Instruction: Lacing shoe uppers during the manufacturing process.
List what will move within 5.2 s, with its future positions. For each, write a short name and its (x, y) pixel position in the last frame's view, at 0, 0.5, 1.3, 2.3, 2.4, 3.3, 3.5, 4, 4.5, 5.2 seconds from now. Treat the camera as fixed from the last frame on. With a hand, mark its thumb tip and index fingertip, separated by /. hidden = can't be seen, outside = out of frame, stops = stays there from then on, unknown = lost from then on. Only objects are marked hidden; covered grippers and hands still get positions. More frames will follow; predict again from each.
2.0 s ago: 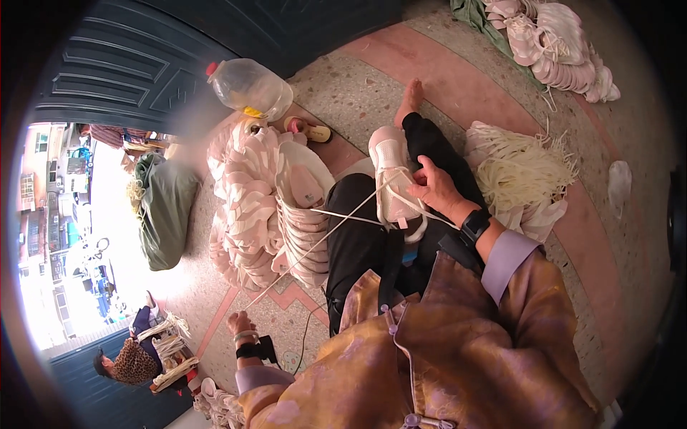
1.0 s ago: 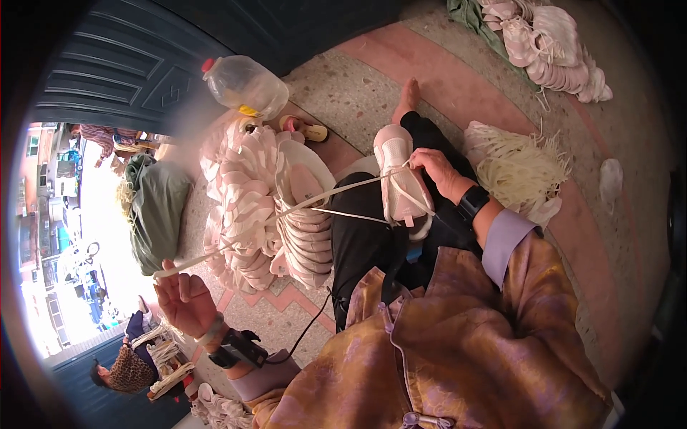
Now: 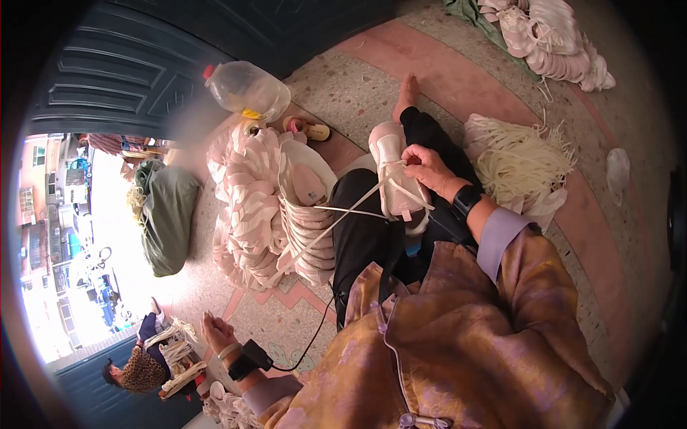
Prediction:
white shoelace: (363, 199) (366, 199) (390, 176) (388, 176) (388, 177) (388, 178) (388, 179) (388, 178) (391, 165) (392, 165)
left hand: (205, 314)/(211, 321) (238, 283)/(247, 286) (394, 198)/(380, 198) (391, 198)/(379, 198) (391, 199)/(379, 199) (391, 199)/(380, 200) (392, 199)/(380, 200) (392, 200)/(379, 200) (388, 186)/(380, 186) (388, 202)/(381, 204)
right hand: (407, 172)/(405, 163) (410, 165)/(409, 158) (408, 158)/(409, 157) (412, 143)/(415, 145) (412, 146)/(415, 145) (401, 162)/(404, 157) (399, 161)/(401, 162) (397, 160)/(403, 161) (402, 152)/(403, 159) (403, 175)/(407, 167)

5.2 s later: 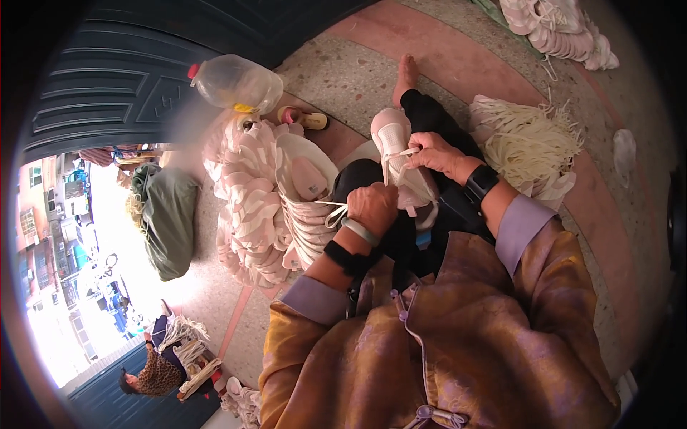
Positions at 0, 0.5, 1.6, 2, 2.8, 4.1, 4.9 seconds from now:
pale pink shoe upper: (403, 161) (403, 162) (407, 176) stops
white shoelace: (397, 156) (397, 176) (425, 173) (430, 169) (438, 189) (384, 193) (479, 219)
left hand: (394, 196)/(388, 199) (373, 231)/(372, 232) (323, 217)/(324, 207) (312, 209)/(310, 193) (417, 199)/(423, 196) (452, 225)/(446, 166) (450, 254)/(441, 259)
right hand: (409, 165)/(413, 156) (408, 165)/(406, 155) (569, 175)/(551, 162) unknown

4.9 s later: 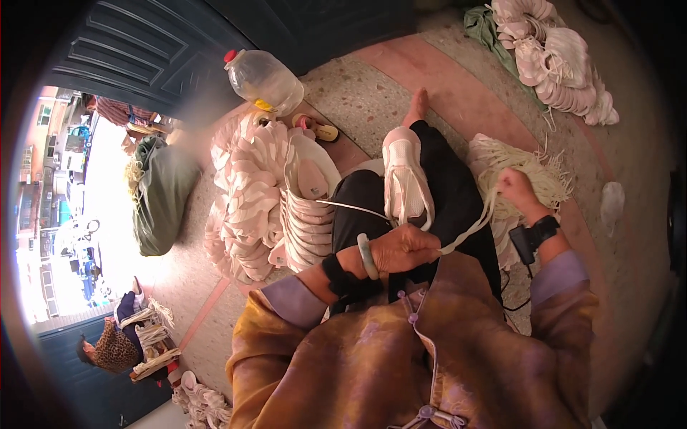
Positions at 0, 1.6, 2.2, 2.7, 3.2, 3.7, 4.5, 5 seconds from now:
pale pink shoe upper: (405, 175) (373, 172) (373, 172) (375, 171) (378, 167) (395, 167) (398, 170) (406, 180)
white shoelace: (464, 236) (393, 200) (393, 199) (394, 200) (394, 181) (401, 182) (401, 182) (406, 191)
left hand: (436, 255)/(426, 260) (448, 245)/(441, 258) (446, 246)/(438, 258) (447, 247)/(444, 258) (449, 248)/(437, 259) (450, 250)/(442, 258) (458, 257)/(462, 264) (463, 288)/(452, 301)
right hand: (499, 181)/(503, 181) (395, 172)/(393, 169) (397, 160)/(400, 159) (393, 169)/(392, 165) (410, 163)/(412, 161) (422, 162)/(425, 165) (398, 151)/(412, 153) (402, 150)/(415, 152)

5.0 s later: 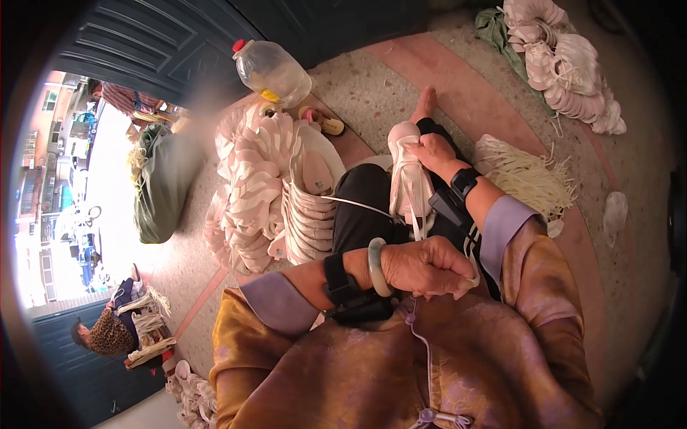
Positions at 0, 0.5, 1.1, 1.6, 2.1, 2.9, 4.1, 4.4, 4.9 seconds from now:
left hand: (465, 287)/(452, 300) (443, 289)/(432, 300) (444, 295)/(434, 303) (468, 268)/(464, 279) (474, 278)/(468, 285) (478, 270)/(462, 273) (379, 192)/(377, 171) (380, 196)/(382, 176) (381, 180)/(382, 173)
right hand: (407, 146)/(420, 149) (414, 170)/(420, 174) (421, 169)/(426, 170) (426, 192)/(428, 179) (435, 192)/(437, 185) (422, 205)/(414, 185) (445, 185)/(436, 171) (458, 186)/(462, 186) (492, 209)/(493, 207)

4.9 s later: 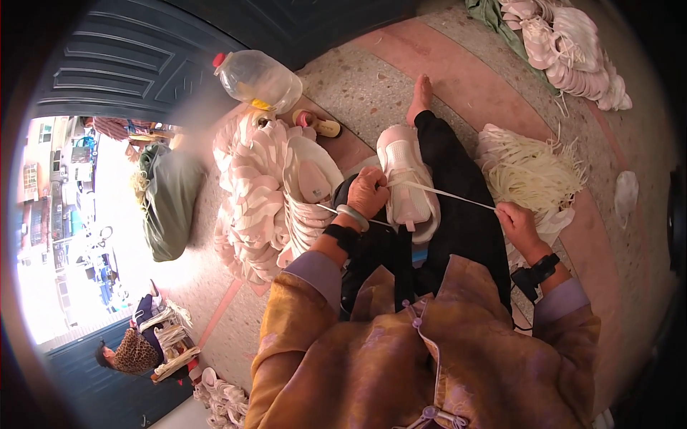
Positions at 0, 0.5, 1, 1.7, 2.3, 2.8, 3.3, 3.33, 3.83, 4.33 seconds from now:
white shoelace: (413, 184) (415, 183) (403, 178) (409, 176) (418, 176) (418, 174) (425, 172) (421, 172) (408, 173) (409, 174)
left hand: (382, 188)/(382, 180) (371, 228)/(370, 230) (219, 233)/(219, 234) (229, 211)/(232, 216) (415, 198)/(416, 183) (411, 191)/(408, 170) (414, 192)/(412, 170) (412, 192)/(411, 171) (364, 176)/(368, 179) (387, 178)/(386, 179)
right hand: (500, 211)/(500, 209) (541, 207)/(541, 203) (628, 178)/(628, 178) (520, 181)/(520, 188) (431, 177)/(431, 182) (427, 172)/(427, 175) (428, 175)/(427, 174) (427, 176)/(426, 173) (422, 177)/(429, 176) (422, 199)/(434, 190)

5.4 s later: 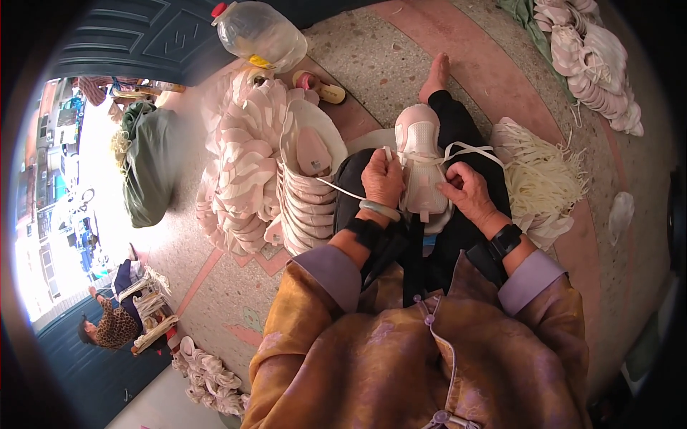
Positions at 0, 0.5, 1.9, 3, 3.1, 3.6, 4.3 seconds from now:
pale pink shoe upper: (421, 160) (422, 163) (422, 143) (419, 159) stops
white shoelace: (424, 159) (437, 161) (455, 147) (429, 170) (426, 168) (420, 163) (420, 166)
left hand: (397, 158)/(399, 161) (407, 159)/(397, 151) (417, 169)/(412, 158) (397, 160)/(389, 149) (397, 157)/(393, 150) (391, 163)/(391, 161) (398, 150)/(401, 154)
right hand: (440, 188)/(451, 181) (445, 186)/(453, 181) (419, 160)/(420, 159) (470, 183)/(469, 176) (454, 187)/(452, 175) (442, 180)/(440, 155) (443, 180)/(447, 168)

